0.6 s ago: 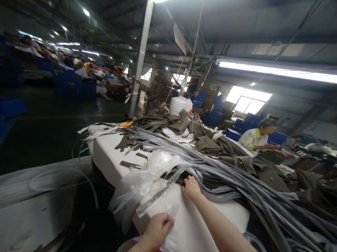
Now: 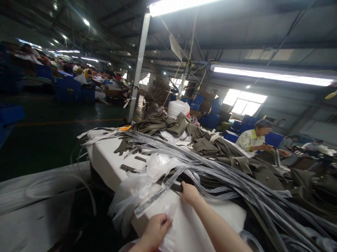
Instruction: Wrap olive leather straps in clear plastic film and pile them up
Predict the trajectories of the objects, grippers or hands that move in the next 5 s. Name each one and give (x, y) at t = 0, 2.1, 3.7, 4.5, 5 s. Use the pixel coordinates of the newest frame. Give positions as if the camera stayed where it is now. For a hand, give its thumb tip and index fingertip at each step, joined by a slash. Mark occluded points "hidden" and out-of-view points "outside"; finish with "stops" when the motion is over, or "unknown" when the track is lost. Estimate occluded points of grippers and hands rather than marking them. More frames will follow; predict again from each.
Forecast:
olive leather strap: (178, 188) outside outside outside outside
clear plastic film sleeve: (168, 232) outside outside outside outside
left hand: (171, 220)/(168, 231) outside outside outside unknown
right hand: (180, 192)/(182, 188) outside outside outside outside

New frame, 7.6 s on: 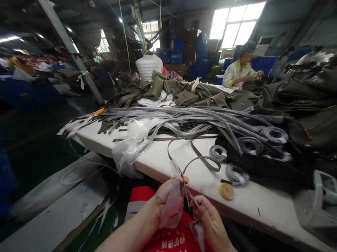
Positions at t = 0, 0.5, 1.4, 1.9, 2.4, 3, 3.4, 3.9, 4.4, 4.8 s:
olive leather strap: (186, 165) (188, 166) (189, 162) (192, 166) (194, 170) (194, 170) (193, 169) (194, 171) stops
clear plastic film sleeve: (172, 205) (173, 206) (180, 203) (179, 205) (177, 208) (178, 208) (177, 209) (180, 212) stops
small thread snips: (193, 200) (193, 201) (207, 205) (207, 208) (207, 210) (208, 209) (213, 211) (207, 213) (211, 212) (212, 212)
right hand: (198, 205)/(191, 210) (195, 205)/(190, 209) (210, 216)/(209, 210) (210, 217)/(209, 209) (214, 220)/(212, 212) (217, 218)/(214, 212) (220, 221)/(216, 211) (215, 224)/(214, 217) (220, 224)/(217, 213) (221, 224)/(219, 216)

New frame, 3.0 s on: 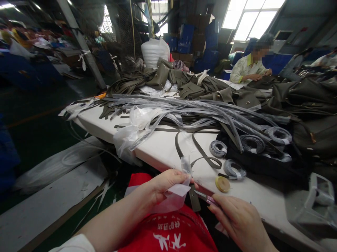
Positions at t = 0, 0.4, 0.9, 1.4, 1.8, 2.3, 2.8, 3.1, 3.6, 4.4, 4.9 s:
olive leather strap: (195, 161) (195, 160) (196, 162) (196, 161) (197, 161) (199, 162) (199, 162) (199, 162) (200, 164) (197, 166) (196, 173)
clear plastic film sleeve: (177, 194) (177, 195) (179, 197) (180, 197) (181, 197) (182, 199) (183, 198) (181, 197) (181, 196) (186, 188) (177, 210)
small thread snips: (206, 197) (211, 200) (205, 201) (208, 201) (209, 201) (207, 207) (208, 203) (209, 204) (210, 205) outside hidden
left hand: (194, 178)/(194, 184) (194, 178)/(194, 184) (196, 180)/(197, 187) (197, 180)/(197, 187) (196, 181)/(196, 188) (198, 182)/(198, 189) (198, 181)/(197, 188) (197, 182)/(197, 188) (198, 182)/(197, 188) (196, 193)/(192, 198) (194, 199)/(186, 206)
right hand: (215, 206)/(211, 201) (217, 209)/(214, 200) (213, 211)/(211, 205) (218, 211)/(215, 202) (218, 212)/(216, 205) (216, 216)/(213, 209) (219, 215)/(216, 207) (219, 218)/(216, 206) (220, 218)/(217, 208) outside (290, 154)/(290, 155)

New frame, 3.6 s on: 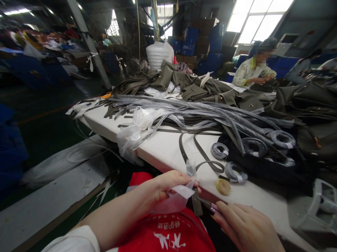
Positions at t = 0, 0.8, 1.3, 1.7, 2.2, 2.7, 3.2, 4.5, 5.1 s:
olive leather strap: (201, 164) (198, 167) (197, 172) (192, 168) (177, 166) (210, 159) (213, 162) (194, 173) (199, 167)
clear plastic film sleeve: (181, 195) (186, 187) (177, 208) (168, 212) (154, 198) (158, 198) (161, 200) (167, 208) (156, 189)
small thread snips: (209, 205) outside hidden hidden hidden hidden hidden hidden hidden
left hand: (197, 182)/(197, 188) (196, 192)/(191, 198) (193, 198)/(186, 205) (184, 203)/(181, 208) (165, 186)/(163, 192) (168, 188)/(165, 192) (171, 191)/(169, 195) (180, 189)/(175, 198) (165, 168)/(169, 167)
right hand: (219, 217)/(216, 208) outside (292, 158)/(292, 159) (181, 169)/(182, 174) (172, 173)/(181, 187) unknown

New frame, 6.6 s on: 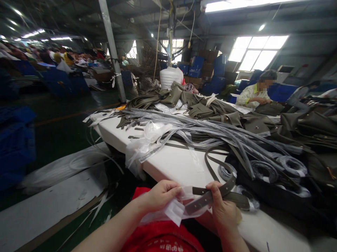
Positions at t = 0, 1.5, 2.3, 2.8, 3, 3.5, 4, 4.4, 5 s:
olive leather strap: (222, 190) (222, 192) (223, 195) (222, 193) (221, 195) (221, 195) (207, 194) (210, 191) (210, 196)
clear plastic film sleeve: (175, 211) (173, 213) (173, 213) (177, 218) (177, 216) (177, 221) (180, 215) (183, 212) (168, 222)
left hand: (184, 189)/(182, 201) (183, 192)/(180, 204) (184, 192)/(182, 205) (190, 201)/(189, 208) (187, 196)/(186, 206) (189, 201)/(184, 213) (189, 193)/(186, 205) (185, 236)/(190, 188) (179, 180)/(179, 185)
right hand: (212, 182)/(208, 190) (213, 186)/(209, 192) (212, 188)/(209, 195) (212, 186)/(208, 194) (211, 188)/(208, 196) (208, 190)/(207, 198) (192, 194)/(189, 194) (193, 191)/(192, 198) (196, 194)/(197, 205)

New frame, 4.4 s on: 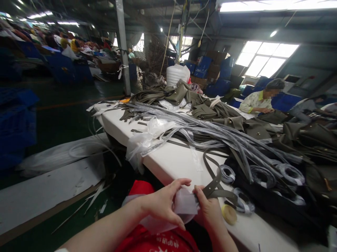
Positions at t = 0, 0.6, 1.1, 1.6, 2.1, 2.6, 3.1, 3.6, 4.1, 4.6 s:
olive leather strap: (211, 190) (212, 194) (220, 191) (216, 188) (215, 191) (223, 188) (220, 182) (211, 179) (205, 184) (202, 189)
clear plastic film sleeve: (183, 206) (169, 214) (193, 211) (189, 220) (186, 224) (202, 200) (197, 193) (184, 205) (173, 204) (177, 207)
left hand: (184, 229)/(191, 185) (182, 176)/(181, 181) (193, 203)/(187, 209) (201, 200)/(192, 208) (205, 193)/(197, 202) (205, 201)/(201, 194) (202, 194)/(200, 198) (202, 192)/(194, 199) (195, 192)/(194, 183) (191, 196)/(180, 203)
right hand: (194, 188)/(192, 195) (198, 191)/(198, 201) (224, 184)/(204, 186) (216, 183)/(197, 185) (213, 186)/(196, 178) (225, 180)/(213, 192) (213, 178)/(205, 186) (215, 179)/(195, 176) (198, 180)/(188, 172) (205, 176)/(196, 186)

